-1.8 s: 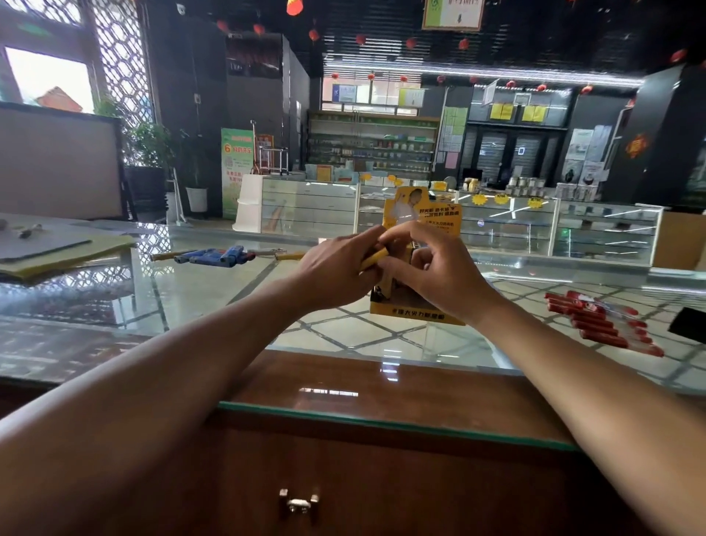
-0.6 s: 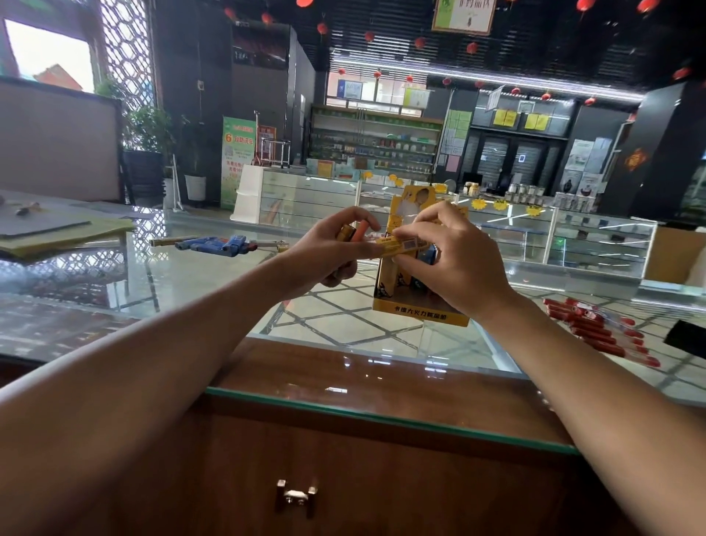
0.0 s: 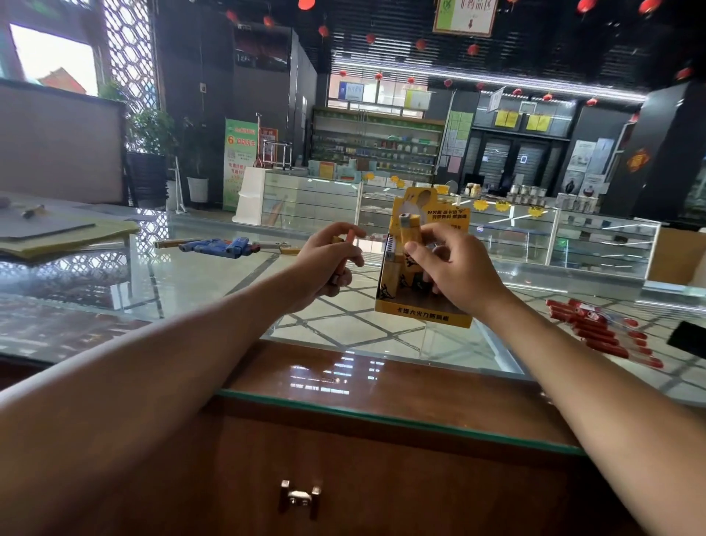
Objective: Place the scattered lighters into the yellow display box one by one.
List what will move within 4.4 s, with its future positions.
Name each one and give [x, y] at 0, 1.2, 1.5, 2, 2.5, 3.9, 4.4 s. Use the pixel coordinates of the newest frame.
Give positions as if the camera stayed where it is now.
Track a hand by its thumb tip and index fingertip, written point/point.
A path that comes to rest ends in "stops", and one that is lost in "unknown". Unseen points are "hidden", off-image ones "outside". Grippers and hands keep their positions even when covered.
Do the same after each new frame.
yellow lighter: [410, 241] [411, 262] [409, 266] [408, 272] stops
orange lighter: [346, 246] [358, 270] [358, 273] [359, 274] [358, 273] [392, 245] [411, 246]
left hand: [356, 251]/[366, 238] [364, 241]/[377, 253] [366, 243]/[374, 259] [367, 244]/[377, 257] [367, 243]/[377, 258] [377, 244]/[376, 276] [376, 246]/[374, 279]
right hand: [409, 243]/[407, 240] [423, 252]/[423, 240] [419, 255]/[421, 245] [420, 254]/[416, 243] [422, 248]/[420, 240] [398, 249]/[399, 240] [421, 231]/[424, 232]

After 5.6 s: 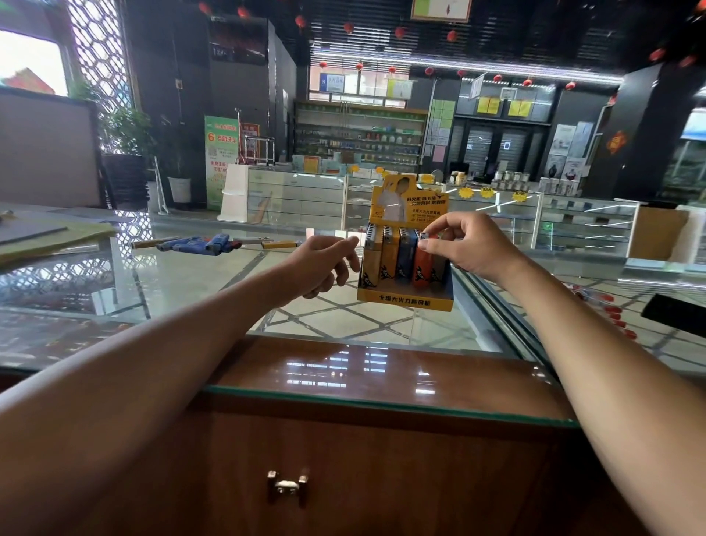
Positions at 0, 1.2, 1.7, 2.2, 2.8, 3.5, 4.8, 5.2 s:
yellow lighter: hidden hidden hidden [348, 255] [367, 260] [398, 243] [388, 259] [389, 260]
left hand: [355, 237]/[354, 269] [355, 237]/[354, 268] [335, 233]/[355, 254] [342, 238]/[358, 229] [373, 245]/[363, 225] [375, 291]/[353, 252] [374, 298]/[361, 283] [375, 299]/[361, 284]
right hand: [419, 240]/[424, 236] [421, 238]/[423, 236] [401, 243]/[401, 244] [371, 242]/[374, 236] [383, 231]/[382, 227] [410, 218]/[409, 217] [400, 240]/[399, 235] [401, 238]/[398, 233]

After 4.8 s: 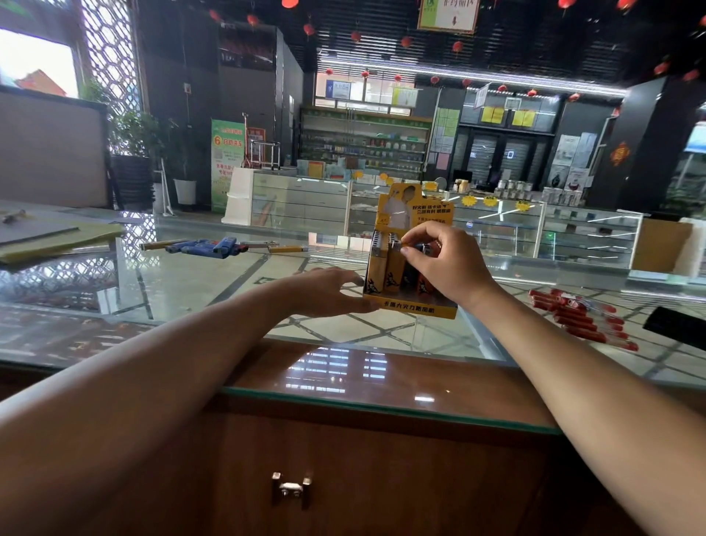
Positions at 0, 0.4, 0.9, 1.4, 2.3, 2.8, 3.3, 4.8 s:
bunch of mostly blue lighters: [207, 248] [207, 248] [207, 248] [207, 248] hidden hidden hidden [273, 276]
yellow lighter: [287, 249] [287, 249] [287, 249] [287, 249] [287, 249] [287, 249] [321, 256] [341, 267]
left hand: [379, 304]/[366, 289] [380, 305]/[366, 290] [381, 304]/[367, 289] [325, 283]/[343, 268] [270, 255]/[255, 229] unknown
right hand: [405, 248]/[404, 242] [407, 245]/[404, 241] [406, 242]/[402, 241] [373, 300]/[374, 298] stops

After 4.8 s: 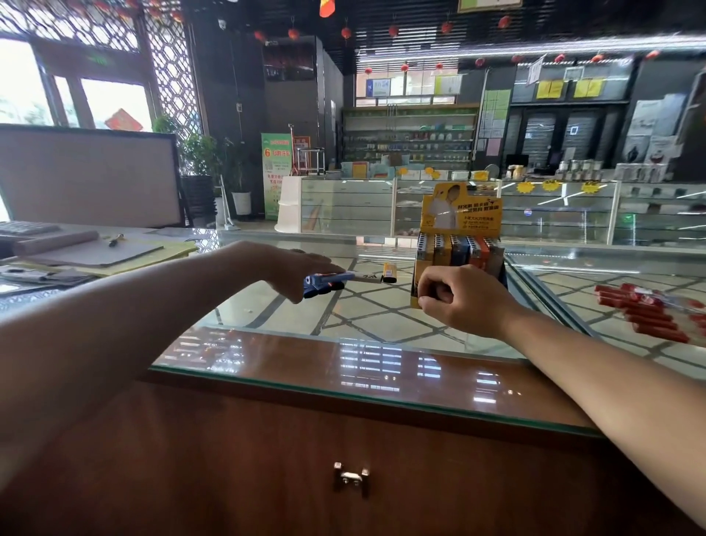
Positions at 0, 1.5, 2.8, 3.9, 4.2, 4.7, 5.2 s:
bunch of mostly blue lighters: [325, 283] [357, 291] hidden hidden hidden hidden hidden
orange lighter: hidden [369, 210] [411, 262] [424, 244] [433, 244] [468, 244] [476, 267]
blue lighter: hidden [360, 216] [394, 235] [388, 234] [387, 235] [392, 239] [391, 239]
left hand: [292, 296]/[338, 272] [375, 226]/[373, 231] [419, 228]/[421, 250] [411, 243]/[423, 234] [407, 245]/[419, 239] [412, 252]/[424, 249] [411, 250]/[422, 247]
right hand: [421, 301]/[424, 304] [420, 302]/[423, 303] [408, 277]/[423, 272] [449, 226]/[448, 227] [460, 221]/[452, 214] [480, 215]/[465, 211] [488, 235]/[474, 236]

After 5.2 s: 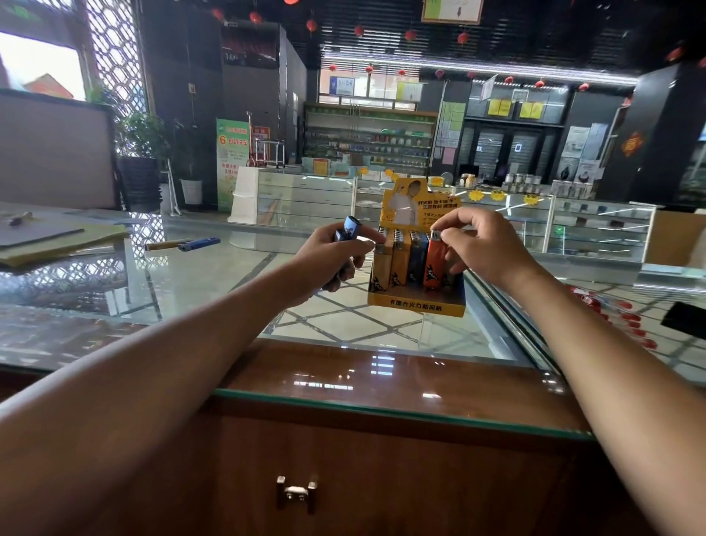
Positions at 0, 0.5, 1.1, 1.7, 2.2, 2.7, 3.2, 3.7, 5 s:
orange lighter: [435, 263] [434, 267] [434, 270] [433, 273] stops
blue lighter: [350, 230] [350, 230] [353, 230] [380, 246] [395, 242] [390, 227] [392, 246] [401, 253] [416, 260]
blue lighter: [341, 238] [340, 237] [343, 238] [367, 254] [365, 252] [353, 233] [356, 236] stops
left hand: [370, 243]/[382, 240] [370, 243]/[382, 240] [371, 243]/[382, 241] [386, 263]/[385, 264] [399, 261]/[388, 263] [387, 234]/[383, 236] [387, 239]/[381, 241] [393, 250]/[387, 250] [387, 246]/[379, 252]
right hand: [447, 231]/[434, 231] [443, 239]/[433, 242] [437, 233]/[430, 236] [388, 242]/[389, 228] [421, 224]/[412, 222] [425, 225]/[419, 222] [407, 227]/[406, 222] [409, 230]/[407, 225] [422, 236]/[422, 230]

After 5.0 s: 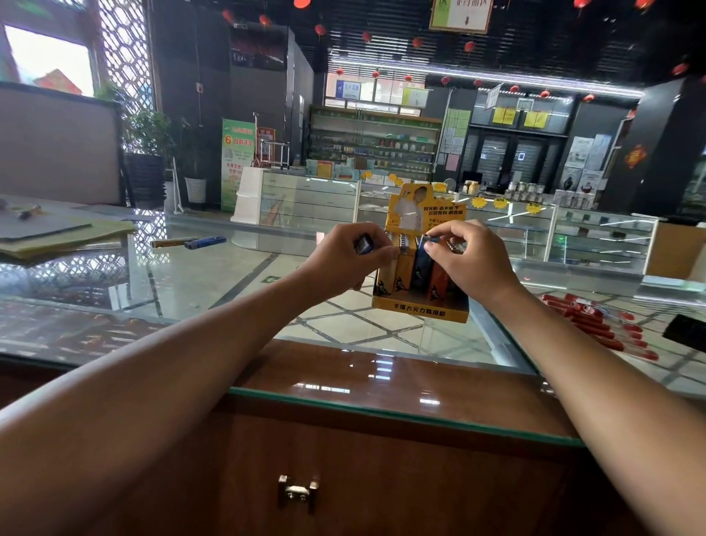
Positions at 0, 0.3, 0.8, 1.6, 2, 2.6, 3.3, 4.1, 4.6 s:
blue lighter: [363, 244] [363, 245] [364, 244] [363, 245] [363, 245] [351, 250] [371, 243] [395, 238] [414, 239]
left hand: [393, 251]/[385, 256] [394, 251]/[386, 256] [394, 252]/[386, 256] [394, 251]/[386, 255] [394, 251]/[385, 256] [368, 217]/[385, 230] [362, 208]/[371, 233] [382, 236]/[376, 231] [374, 246]/[381, 232]
right hand: [428, 242]/[427, 235] [428, 242]/[430, 236] [429, 249]/[427, 239] [429, 246]/[427, 246] [426, 247]/[427, 246] [413, 247]/[414, 235] [405, 241]/[402, 234] [409, 238]/[410, 225] [436, 224]/[423, 210]

